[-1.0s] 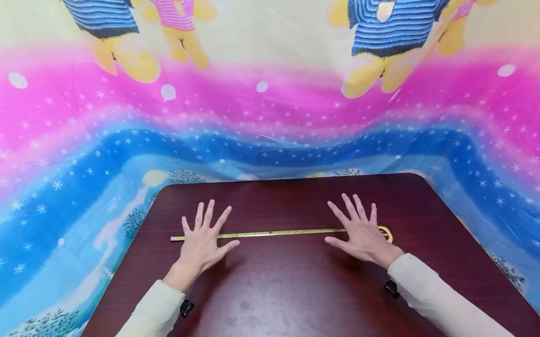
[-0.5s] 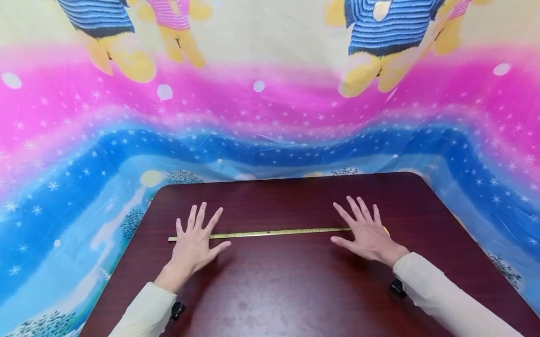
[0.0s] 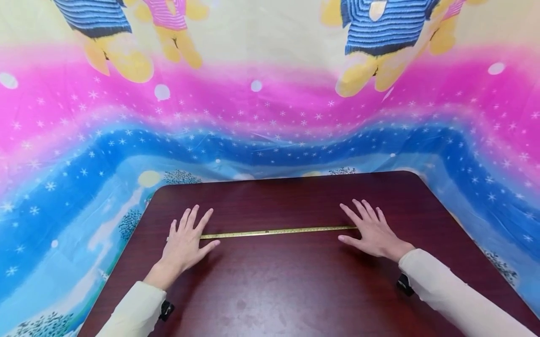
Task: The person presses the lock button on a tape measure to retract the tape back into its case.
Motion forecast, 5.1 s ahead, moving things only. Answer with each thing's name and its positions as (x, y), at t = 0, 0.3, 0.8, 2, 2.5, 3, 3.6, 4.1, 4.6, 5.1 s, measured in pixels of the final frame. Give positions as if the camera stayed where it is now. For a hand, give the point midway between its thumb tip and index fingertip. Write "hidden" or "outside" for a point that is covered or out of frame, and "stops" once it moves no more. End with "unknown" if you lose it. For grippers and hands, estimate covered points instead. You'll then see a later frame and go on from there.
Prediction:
yellow and black tape measure: (377, 231) (377, 231) (372, 233) (376, 229) (380, 228) (379, 223) (383, 227) (385, 230) (387, 228) (387, 225)
left hand: (217, 226) (206, 229) (190, 235) (171, 243) (174, 239) stops
right hand: (344, 221) (352, 224) (362, 230) (372, 228) (376, 226) (375, 224) (381, 235) (382, 237) (383, 235) (384, 232)

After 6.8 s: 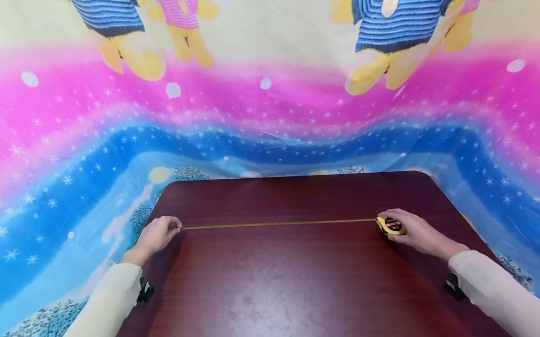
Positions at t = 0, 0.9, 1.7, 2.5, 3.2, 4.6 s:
yellow and black tape measure: (391, 226) (385, 225) (382, 227) (375, 230) (371, 225) (363, 227)
left hand: (181, 229) (188, 229) (190, 229) (193, 231) (194, 230) (201, 234)
right hand: (388, 227) (383, 225) (379, 229) (373, 231) (368, 227) (361, 230)

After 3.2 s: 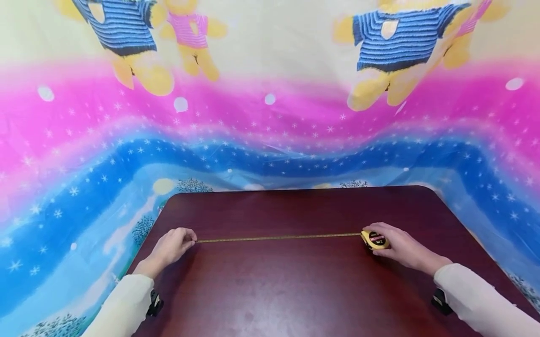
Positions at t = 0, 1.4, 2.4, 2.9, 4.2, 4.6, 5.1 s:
yellow and black tape measure: (375, 240) (367, 242) (362, 240) (357, 243) (354, 243) stops
left hand: (196, 243) (203, 247) (207, 244) (208, 246) (213, 248) stops
right hand: (373, 242) (365, 245) (359, 241) (353, 244) stops

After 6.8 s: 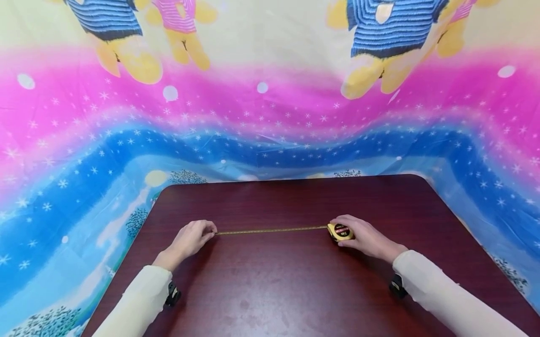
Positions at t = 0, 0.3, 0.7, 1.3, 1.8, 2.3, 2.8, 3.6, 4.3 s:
yellow and black tape measure: (340, 232) (339, 232) (338, 230) (337, 231) (334, 233) (332, 230) (330, 231) (328, 231) (327, 235)
left hand: (216, 235) (218, 234) (220, 234) (223, 236) (225, 237) (229, 235) (232, 234) (237, 234) (240, 235)
right hand: (337, 234) (336, 234) (335, 231) (336, 234) (332, 235) (329, 233) (327, 233) (324, 235) (323, 237)

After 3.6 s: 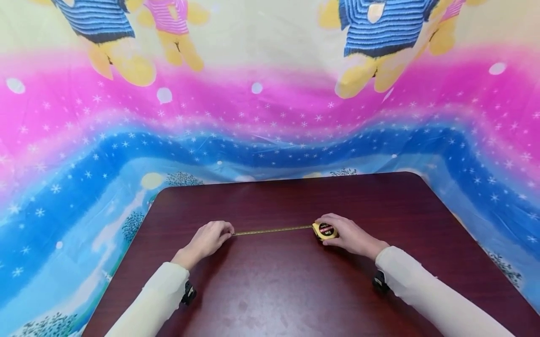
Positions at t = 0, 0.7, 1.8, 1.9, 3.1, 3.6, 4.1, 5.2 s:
yellow and black tape measure: (325, 230) (324, 234) (320, 233) (320, 233) (315, 235) (312, 235) (310, 235) (304, 236)
left hand: (234, 236) (237, 236) (242, 236) (243, 236) (250, 237) (250, 236) (253, 236) (257, 236)
right hand: (322, 234) (320, 236) (317, 235) (317, 235) (311, 237) (309, 238) unknown

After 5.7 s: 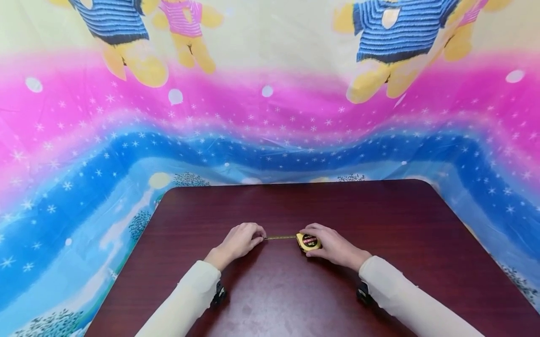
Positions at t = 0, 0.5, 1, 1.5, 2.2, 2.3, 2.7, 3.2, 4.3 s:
yellow and black tape measure: (309, 242) (307, 240) (303, 242) (298, 243) (292, 250) (292, 249) (291, 248) (291, 249) (293, 242)
left hand: (267, 239) (270, 239) (274, 240) (274, 242) (281, 248) (282, 247) (280, 244) (282, 243) (284, 236)
right hand: (305, 245) (303, 243) (300, 244) (294, 246) (289, 254) (288, 254) (286, 251) (286, 252) (289, 244)

